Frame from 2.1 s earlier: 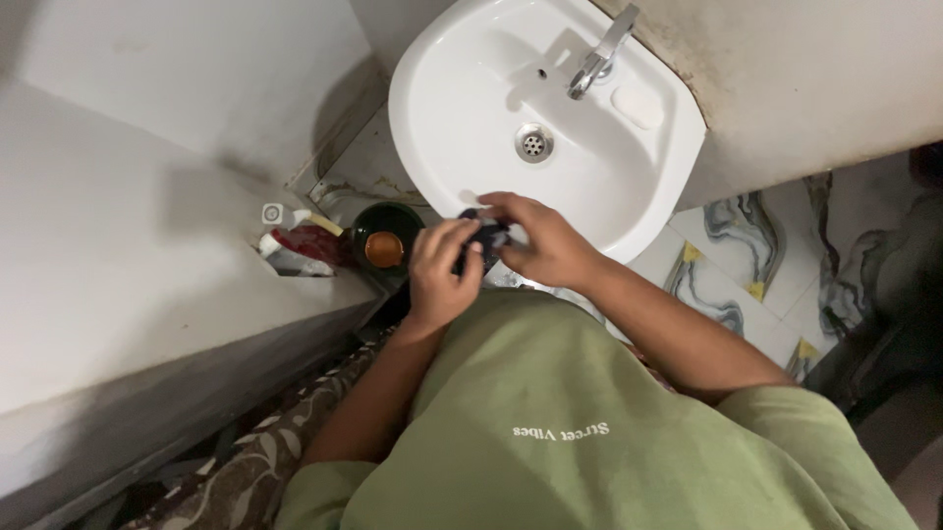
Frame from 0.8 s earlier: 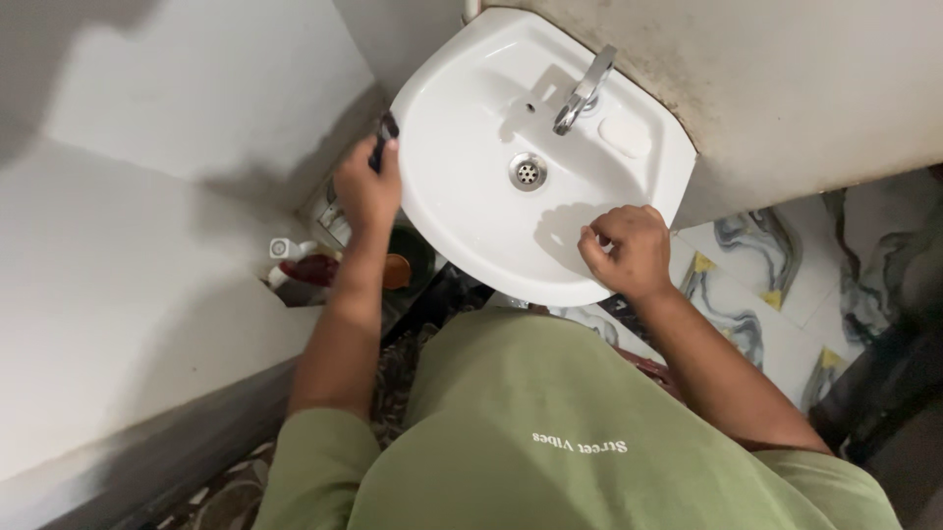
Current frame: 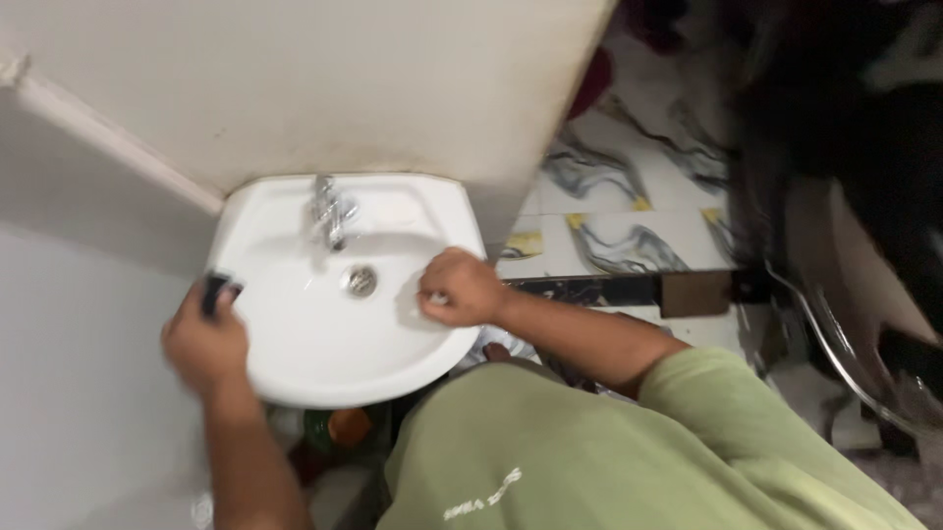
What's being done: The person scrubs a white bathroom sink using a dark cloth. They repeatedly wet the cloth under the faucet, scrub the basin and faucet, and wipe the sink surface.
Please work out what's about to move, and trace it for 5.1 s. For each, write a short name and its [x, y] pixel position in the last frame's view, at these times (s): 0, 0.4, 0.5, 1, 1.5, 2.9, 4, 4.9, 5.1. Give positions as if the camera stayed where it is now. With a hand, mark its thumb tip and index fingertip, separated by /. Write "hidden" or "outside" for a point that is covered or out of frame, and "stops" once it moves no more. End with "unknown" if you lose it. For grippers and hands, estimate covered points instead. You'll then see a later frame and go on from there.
dark cloth: [218, 291] [222, 319] [226, 325] [231, 303] [243, 323] [229, 179] [234, 177] [260, 347] [318, 355]
left hand: [228, 298]/[204, 284] [232, 331]/[213, 328] [235, 335]/[218, 333] [242, 309]/[216, 299] [259, 327]/[243, 334] [239, 194]/[228, 199] [246, 193]/[236, 197] [273, 361]/[233, 356] [323, 368]/[302, 355]
right hand: [422, 301]/[432, 301] [424, 300]/[437, 301] [424, 297]/[438, 297] [426, 297]/[439, 297] [423, 290]/[434, 289] [419, 274]/[430, 277] [419, 279]/[429, 281] [422, 286]/[432, 287] [421, 285]/[432, 288]

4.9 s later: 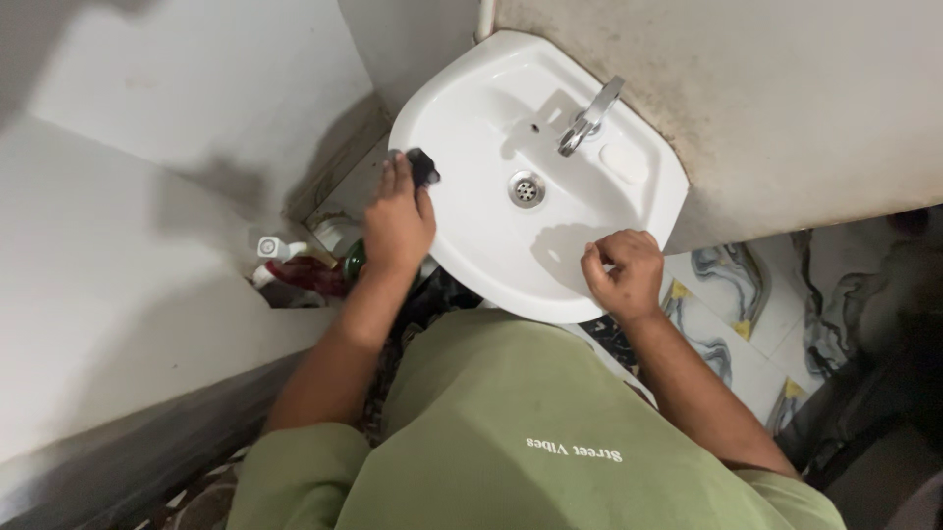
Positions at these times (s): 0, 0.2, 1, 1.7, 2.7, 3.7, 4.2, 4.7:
dark cloth: [421, 168] [460, 218] [487, 201] [539, 169] [558, 184] [530, 186] [534, 248] [528, 209]
left hand: [420, 188]/[397, 154] [455, 231]/[448, 205] [484, 213]/[478, 210] [525, 187]/[548, 169] [540, 200]/[550, 155] [519, 187]/[532, 157] [528, 258]/[529, 251] [517, 220]/[523, 195]
right hand: [591, 247]/[596, 256] [590, 246]/[595, 256] [602, 244]/[606, 254] [606, 238]/[615, 248] [611, 240]/[617, 251] [614, 244]/[620, 254] [607, 243]/[614, 253] [607, 247]/[612, 258]

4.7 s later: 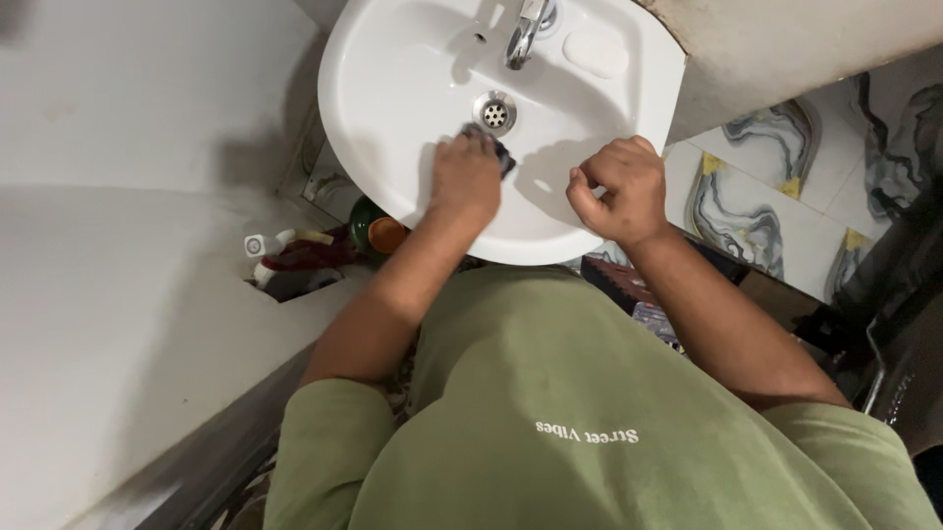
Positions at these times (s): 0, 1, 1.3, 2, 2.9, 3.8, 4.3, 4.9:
dark cloth: [494, 150] [499, 138] [504, 124] [502, 154] [495, 204] [437, 138] [558, 211] [531, 209]
left hand: [485, 167]/[483, 136] [489, 153]/[490, 118] [494, 154]/[509, 116] [486, 179]/[504, 148] [482, 209]/[477, 205] [454, 165]/[444, 158] [551, 228]/[545, 224] [503, 218]/[513, 199]
right hand: [579, 174]/[588, 184] [581, 175]/[589, 183] [582, 173]/[592, 183] [581, 175]/[590, 182] [586, 173]/[594, 183] [583, 178]/[590, 187] [583, 175]/[593, 182] [530, 228]/[526, 207]

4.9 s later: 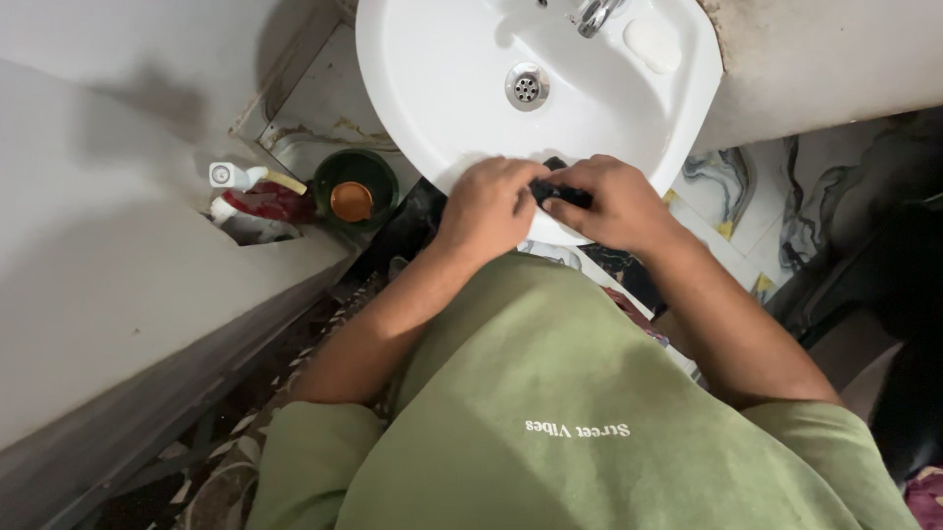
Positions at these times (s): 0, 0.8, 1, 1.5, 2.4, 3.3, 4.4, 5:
dark cloth: [556, 187] [580, 155] [561, 205] [605, 190] [624, 179] [559, 232] hidden [581, 216]
left hand: [525, 191]/[540, 173] [456, 171]/[464, 166] [460, 170]/[467, 166] [463, 165]/[471, 167] [461, 164]/[469, 167] [437, 163]/[438, 141] [359, 237]/[351, 232] [412, 173]/[404, 141]
right hand: [552, 207]/[550, 185] [593, 183]/[592, 174] [570, 219]/[562, 209] [628, 215]/[611, 204] [642, 214]/[634, 187] [591, 271]/[573, 243] unknown

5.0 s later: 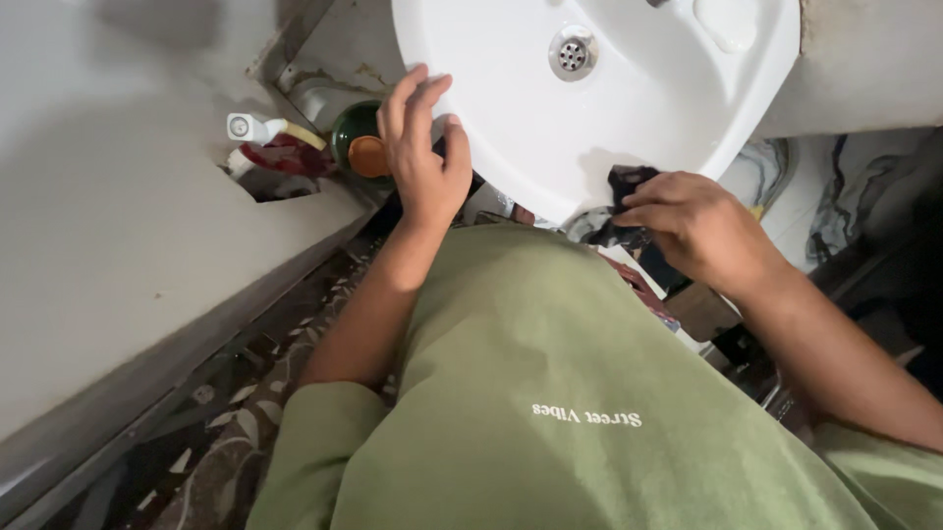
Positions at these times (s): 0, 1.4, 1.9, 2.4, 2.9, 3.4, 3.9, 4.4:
dark cloth: [626, 194] [546, 186] [456, 177] [415, 60] outside [462, 136] [525, 199] [510, 183]
left hand: [449, 123]/[446, 85] [386, 139]/[369, 113] [388, 143]/[373, 119] [380, 158]/[374, 142] [381, 150]/[374, 132] [427, 104]/[413, 85] outside/[612, 438] [679, 496]/[709, 394]
right hand: [646, 228]/[618, 218] [573, 222]/[535, 213] [493, 211]/[461, 177] unknown

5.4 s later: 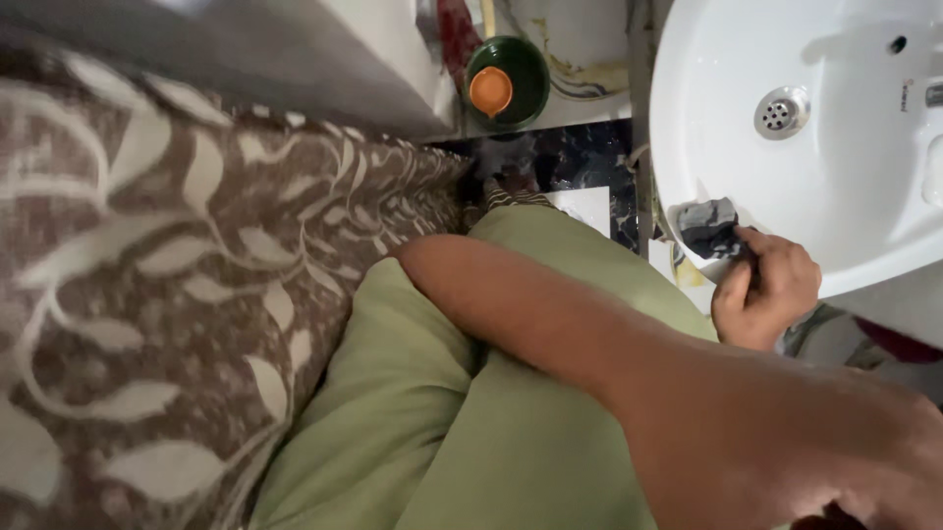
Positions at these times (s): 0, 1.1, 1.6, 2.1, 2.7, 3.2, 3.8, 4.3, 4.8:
dark cloth: [710, 231] [758, 256] [725, 252] [729, 230] [734, 237] [746, 257] [731, 263] [768, 237] [754, 252]
left hand: outside [740, 192]/[723, 188] [741, 197]/[736, 189] [728, 198]/[733, 191] [729, 197]/[732, 192] [727, 199]/[728, 199] [726, 199]/[726, 199] [741, 221]/[789, 189] [746, 246]/[766, 221]
right hand: [748, 264]/[738, 237] [757, 272]/[769, 280] [713, 268]/[731, 255] [696, 250]/[714, 216] [687, 262]/[725, 240] [702, 291]/[750, 272] [701, 290]/[735, 277] [797, 253]/[769, 262] [788, 261]/[762, 275]

